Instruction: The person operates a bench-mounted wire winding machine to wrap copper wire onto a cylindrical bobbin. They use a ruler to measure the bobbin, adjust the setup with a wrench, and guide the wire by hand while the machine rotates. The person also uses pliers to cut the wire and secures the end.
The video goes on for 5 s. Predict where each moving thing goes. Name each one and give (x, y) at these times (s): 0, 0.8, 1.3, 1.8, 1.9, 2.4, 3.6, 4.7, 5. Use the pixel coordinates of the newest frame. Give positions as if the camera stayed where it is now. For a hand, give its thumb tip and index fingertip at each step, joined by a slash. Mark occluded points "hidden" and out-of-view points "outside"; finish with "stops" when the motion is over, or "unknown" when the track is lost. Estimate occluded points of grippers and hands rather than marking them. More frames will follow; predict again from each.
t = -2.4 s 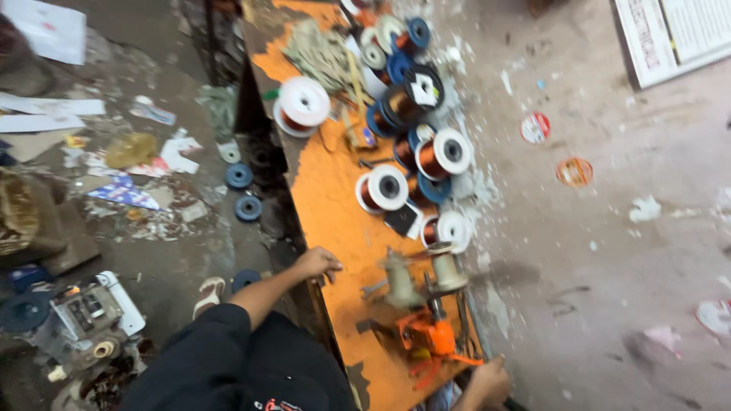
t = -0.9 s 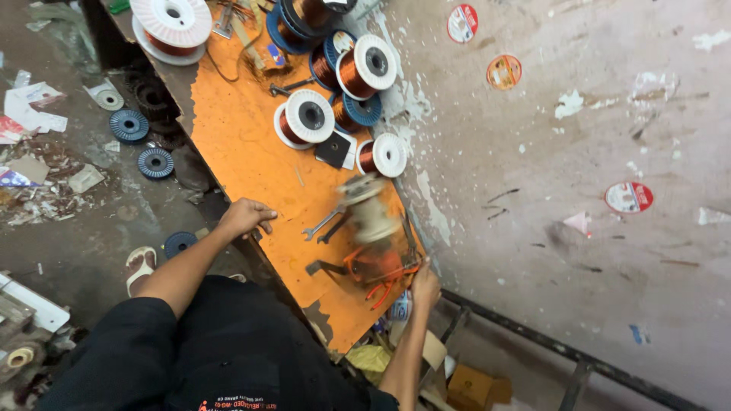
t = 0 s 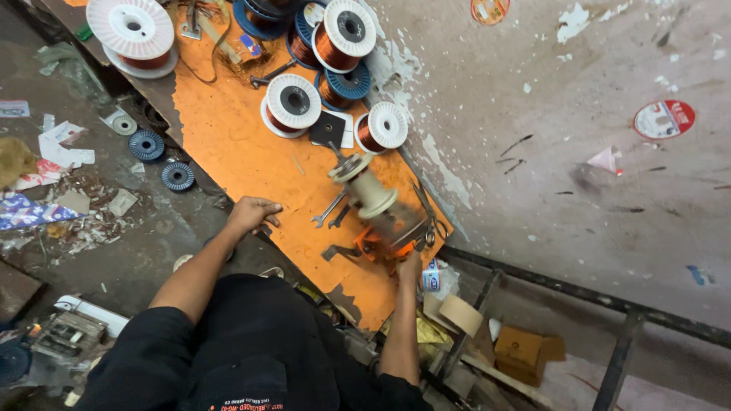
winding arm with two cream bobbins: (372, 196) (355, 183) (355, 183) (355, 183) (355, 183) (362, 188) (348, 199) (343, 200) (341, 201)
metal scissors: (427, 212) (429, 207) (405, 207) (399, 204) stops
left hand: (278, 206)/(279, 210) (273, 209)/(272, 213) (270, 209)/(269, 213) (267, 206)/(267, 210) (269, 206)/(270, 210) (266, 207)/(267, 213) (224, 67)/(228, 58) (215, 38)/(212, 39) (226, 55)/(229, 53)
right hand: (400, 249)/(402, 242) (434, 229)/(439, 217) (384, 217)/(392, 212) (408, 220)/(407, 216) (413, 220)/(415, 215) (427, 182)/(408, 170) (347, 173)/(368, 147) (348, 172)/(362, 148) (345, 173)/(361, 149)

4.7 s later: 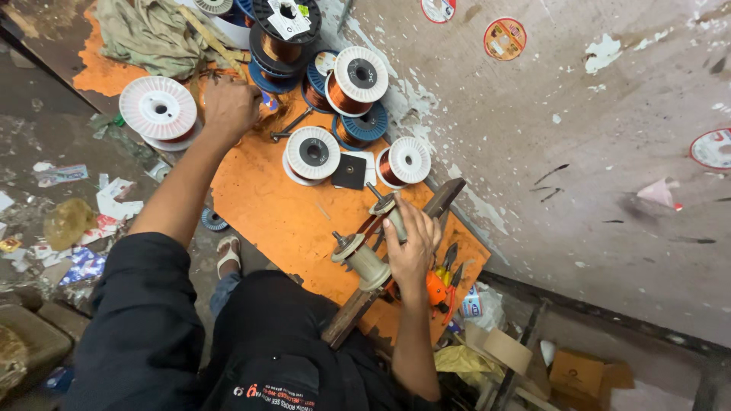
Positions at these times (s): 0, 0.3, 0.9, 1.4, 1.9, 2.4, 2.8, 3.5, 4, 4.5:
winding arm with two cream bobbins: (383, 245) (381, 247) (387, 245) (375, 262) (372, 263) (377, 254) (382, 252) (372, 250) (369, 246) (367, 252)
left hand: (259, 101)/(257, 101) (269, 112)/(272, 109) (257, 81)/(257, 87) (332, 254)/(327, 248) (343, 296)/(345, 283) (356, 254)/(355, 248) (379, 261)/(385, 240) (376, 266)/(380, 251) (352, 234)/(345, 224) (354, 245)/(364, 235)
right hand: (386, 221)/(399, 196) (384, 222)/(398, 197) (389, 219)/(402, 195) (349, 258)/(352, 237) (355, 303)/(362, 275) (422, 268)/(422, 261) (411, 273)/(413, 265) (396, 268)/(396, 254) (371, 227)/(358, 213) (371, 237)/(360, 224)

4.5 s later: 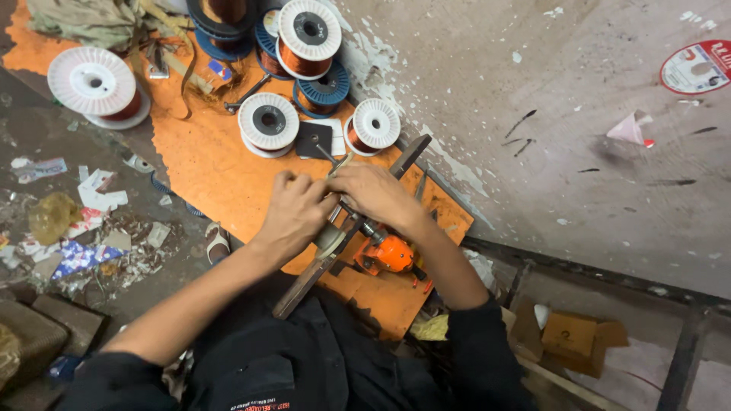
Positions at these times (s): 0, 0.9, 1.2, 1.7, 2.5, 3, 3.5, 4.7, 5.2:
left hand: (325, 207)/(334, 197) (327, 212)/(335, 201) (327, 193)/(334, 187) (326, 196)/(339, 185) (319, 224)/(331, 213) (342, 180)/(342, 169) (333, 194)/(341, 187) (339, 205)/(336, 193) (263, 190)/(282, 195)
right hand: (343, 198)/(330, 186) (347, 201)/(338, 193) (355, 217)/(351, 211) (374, 192)/(372, 176) (353, 198)/(359, 190) (345, 200)/(349, 191) (352, 202)/(357, 194) (412, 212)/(404, 201) (446, 251)/(444, 241)

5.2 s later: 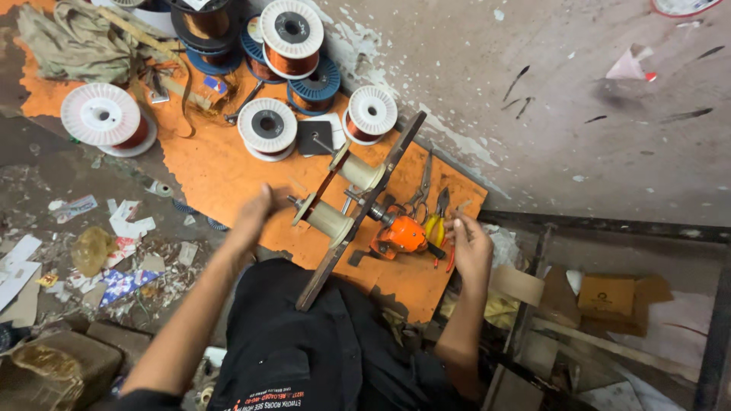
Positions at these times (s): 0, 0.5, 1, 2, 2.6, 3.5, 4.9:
winding arm with two cream bobbins: (348, 199) (346, 191) (355, 179) (334, 183) (345, 194) (343, 185) (348, 191)
orange crank handle with black grip: (435, 250) (414, 251) (407, 245) (407, 260) (439, 227) (426, 252) (402, 249)
left hand: (260, 185)/(281, 189) (284, 265)/(290, 259) (253, 273)/(257, 273) (272, 240)/(276, 239) (276, 236)/(280, 239) (281, 231)/(285, 234) (278, 231)/(283, 233)
right hand: (453, 222)/(450, 213) (410, 255)/(423, 243) (401, 247)/(415, 245) (412, 260)/(424, 278) (469, 200)/(466, 218) (465, 240)/(463, 259) (405, 239)/(411, 246)

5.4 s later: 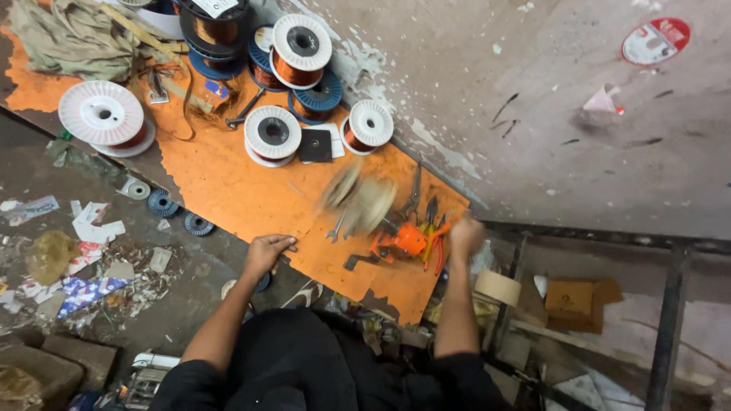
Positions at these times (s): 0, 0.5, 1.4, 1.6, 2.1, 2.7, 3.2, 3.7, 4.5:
winding arm with two cream bobbins: (360, 200) (365, 208) (366, 196) (366, 197) (369, 196) (369, 192) (378, 203) (369, 204) (377, 198)
orange crank handle with black grip: (441, 231) (435, 265) (436, 224) (411, 265) (429, 231) (436, 224) (453, 247) (430, 269) (454, 240)
right hand: (462, 211)/(461, 225) (466, 253)/(463, 271) (445, 209)/(448, 222) (415, 259)/(418, 272) (422, 230)/(430, 234) (447, 207)/(449, 218) (483, 224)/(480, 243) (453, 265)/(453, 280) (484, 218)/(481, 236)

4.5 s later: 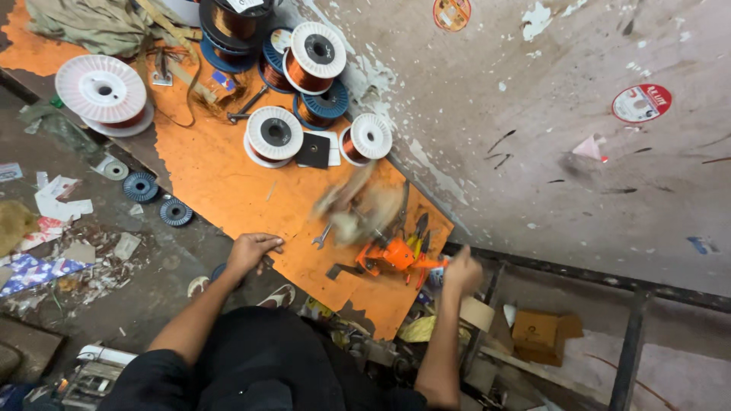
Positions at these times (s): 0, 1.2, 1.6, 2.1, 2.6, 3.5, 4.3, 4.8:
orange crank handle with black grip: (432, 264) (419, 287) (391, 274) (422, 255) (429, 273) (422, 247) (435, 251) (396, 285)
right hand: (463, 246)/(457, 263) (447, 278)/(444, 294) (395, 264)/(399, 269) (439, 237)/(435, 251) (462, 257)/(455, 274) (433, 226)/(431, 239) (445, 252)/(442, 242) (387, 310)/(390, 307)

